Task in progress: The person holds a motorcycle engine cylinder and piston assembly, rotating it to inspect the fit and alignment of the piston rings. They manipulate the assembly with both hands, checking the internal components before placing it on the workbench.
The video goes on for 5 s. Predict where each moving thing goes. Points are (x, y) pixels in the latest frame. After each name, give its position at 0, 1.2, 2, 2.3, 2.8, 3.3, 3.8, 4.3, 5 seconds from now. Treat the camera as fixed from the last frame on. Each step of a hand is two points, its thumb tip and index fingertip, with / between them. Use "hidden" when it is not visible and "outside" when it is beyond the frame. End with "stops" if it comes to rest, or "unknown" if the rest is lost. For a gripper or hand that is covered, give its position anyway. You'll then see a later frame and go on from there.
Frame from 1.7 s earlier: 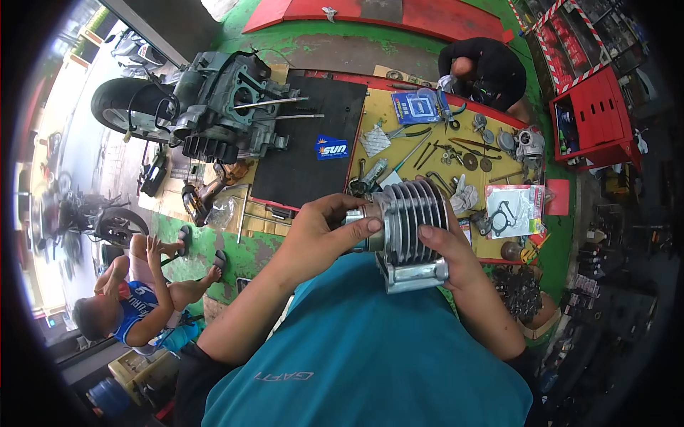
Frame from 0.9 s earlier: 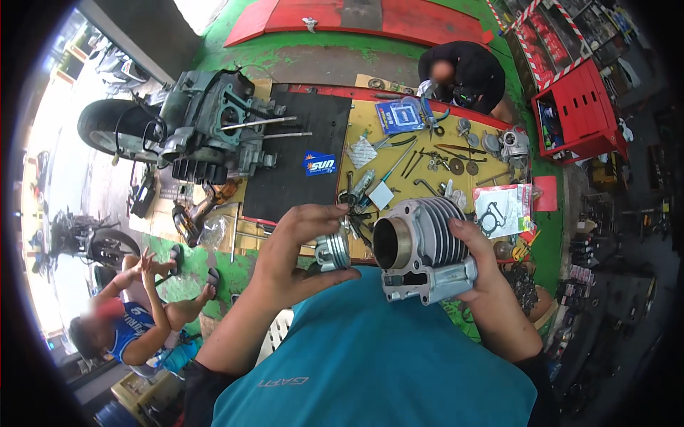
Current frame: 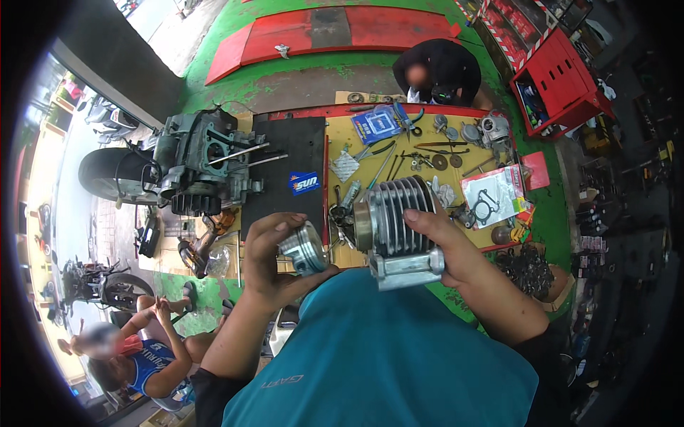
finned aluminum engine cylinder: (400, 227) (361, 243) (349, 228) (359, 235) (425, 222) (418, 237) (421, 241) (423, 237) (438, 226)
silver piston with rings: (303, 250) (327, 214) (317, 209) (314, 212) (290, 249) (291, 270) (303, 270) (308, 268) (303, 232)
left hand: (333, 272)/(288, 223) (302, 204)/(341, 188) (289, 205)/(315, 187) (285, 207)/(302, 188) (237, 241)/(293, 221) (235, 247)/(309, 239) (256, 233)/(329, 250) (271, 223)/(334, 252) (297, 194)/(328, 237)
right hand: (406, 215)/(393, 196) (392, 269)/(371, 306) (335, 256)/(378, 169) (354, 256)/(386, 182) (459, 241)/(433, 199) (447, 254)/(417, 212) (450, 256)/(416, 222) (454, 252)/(419, 228) (474, 233)/(440, 210)

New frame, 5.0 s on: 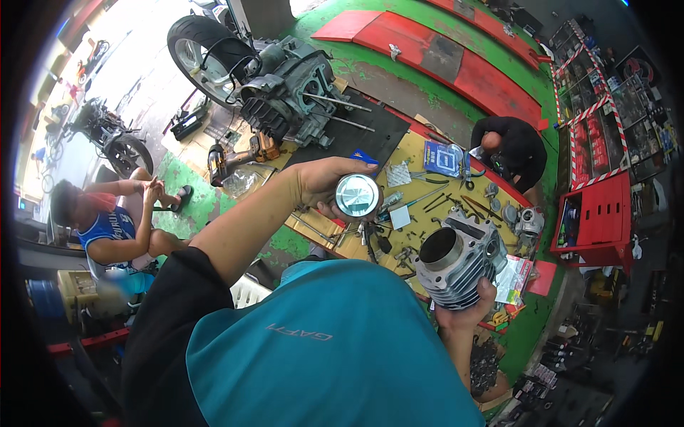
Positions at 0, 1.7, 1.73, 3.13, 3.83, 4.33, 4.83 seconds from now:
finned aluminum engine cylinder: (460, 259) (435, 251) (434, 251) (427, 251) (431, 242) (433, 239) (438, 239)
silver piston with rings: (357, 195) (390, 226) (390, 229) (378, 237) (384, 230) (385, 226) (388, 232)
left hand: (374, 162)/(373, 212) (405, 209)/(397, 205) (406, 212)/(398, 207) (376, 258)/(395, 220) (373, 257)/(399, 206) (370, 248)/(404, 200) (370, 254)/(408, 210)
right hand: (486, 280)/(467, 249) (451, 264)/(437, 237) (449, 264)/(437, 237) (436, 260)/(445, 225) (452, 244)/(426, 227) (455, 241)/(429, 225) (460, 245)/(433, 223)

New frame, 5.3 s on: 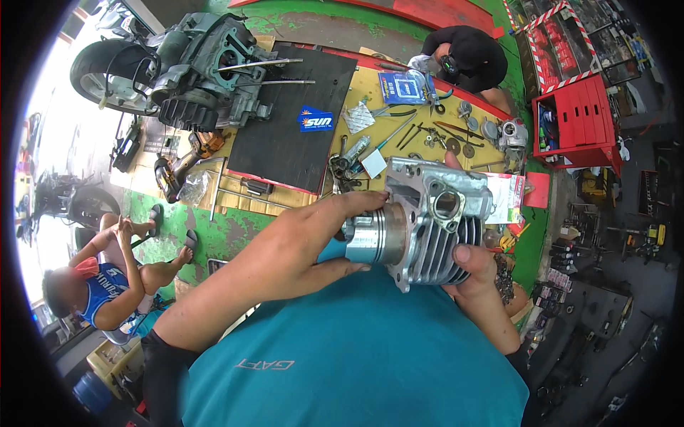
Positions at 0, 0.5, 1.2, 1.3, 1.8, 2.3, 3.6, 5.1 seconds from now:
finned aluminum engine cylinder: (435, 222) (424, 223) (421, 235) (421, 235) (421, 235) (421, 231) (428, 231) hidden
silver piston with rings: (363, 236) (353, 231) (349, 248) (348, 248) (348, 249) (348, 246) (353, 250) (352, 234)
left hand: (356, 265)/(374, 189) (366, 262)/(362, 203) (365, 282)/(357, 217) (365, 282)/(356, 218) (365, 282)/(355, 218) (371, 272)/(359, 213) (378, 282)/(367, 214) (355, 263)/(359, 194)
right hand: (460, 248)/(442, 162) (441, 249)/(438, 164) (439, 265)/(431, 177) (439, 266)/(430, 177) (437, 265)/(435, 168) (439, 260)/(436, 165) (444, 257)/(439, 165) unknown

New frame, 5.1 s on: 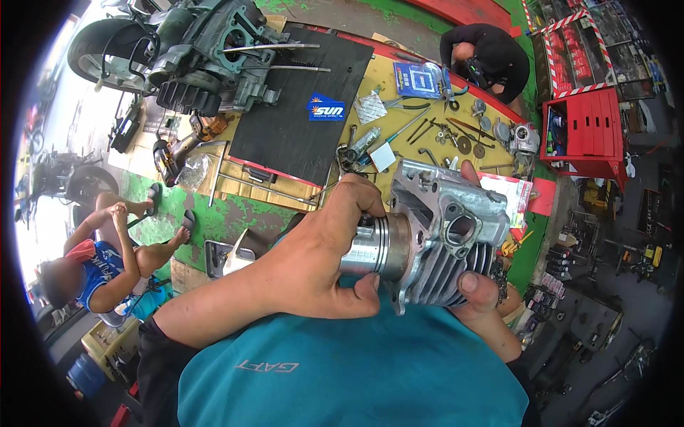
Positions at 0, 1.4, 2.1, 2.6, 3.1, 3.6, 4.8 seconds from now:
finned aluminum engine cylinder: hidden (435, 215) (431, 212) (437, 219) (455, 236) (456, 268) (449, 301)
silver piston with rings: (366, 247) (369, 221) (362, 216) (363, 227) (370, 253) (360, 280) (349, 299)
left hand: (365, 274)/(376, 205) (365, 256)/(381, 190) (360, 250)/(380, 184) (361, 257)/(384, 199) (381, 287)/(390, 212) (370, 318)/(376, 256) (356, 338)/(358, 297)

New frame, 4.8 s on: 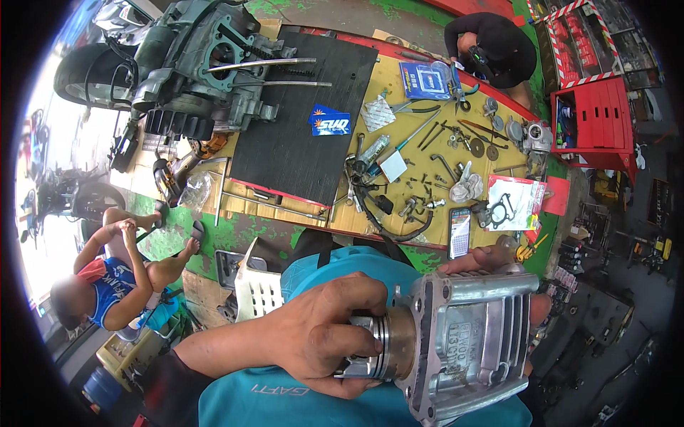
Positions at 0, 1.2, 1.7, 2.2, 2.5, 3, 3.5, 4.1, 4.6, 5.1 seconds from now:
finned aluminum engine cylinder: (466, 344) (467, 330) (460, 294) (462, 286) (469, 293) (465, 318) (466, 318) (467, 318) (466, 315) (468, 305)
silver piston with rings: (364, 346) (366, 339) (358, 315) (361, 307) (366, 317) (360, 338) (360, 336) (360, 340) (362, 342) (363, 336)
left hand: (371, 381)/(374, 347) (379, 379)/(383, 331) (378, 355)/(361, 296) (383, 332)/(384, 280) (385, 346)/(389, 294) (382, 370)/(380, 322) (382, 378)/(376, 324) (383, 378)/(378, 328) (384, 379)/(380, 328) (385, 369)/(387, 318)
right hand: (554, 302)/(469, 247) (540, 285)/(467, 241) (511, 279)/(424, 264) (503, 297)/(409, 289) (528, 274)/(437, 263) (543, 254)/(467, 237) (533, 252)/(465, 247) (537, 251)/(463, 237) (537, 249)/(452, 254) (536, 246)/(423, 259)

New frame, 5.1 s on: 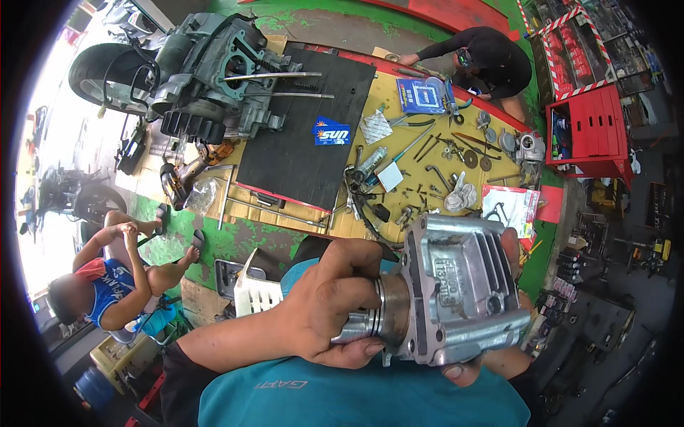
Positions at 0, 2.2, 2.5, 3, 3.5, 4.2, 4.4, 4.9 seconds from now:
finned aluminum engine cylinder: (457, 290) (434, 242) (437, 247) (443, 248) (447, 255) (451, 261) (456, 265) (452, 272)
silver piston with rings: (360, 314) (375, 233) (375, 246) (388, 267) (391, 283) (389, 288) (385, 287) (375, 293)
left hand: (381, 348)/(381, 295) (379, 267)/(389, 206) (375, 278)/(397, 211) (377, 294)/(396, 235) (384, 303)/(394, 257) (384, 312)/(413, 257) (377, 317)/(408, 253) (374, 322)/(396, 268)
right hand: (516, 231)/(416, 251) (478, 220)/(430, 213) (480, 225)/(431, 221) (490, 235)/(439, 222) (496, 252)/(443, 226) (498, 276)/(439, 227) (498, 289)/(458, 202) (490, 304)/(458, 194)

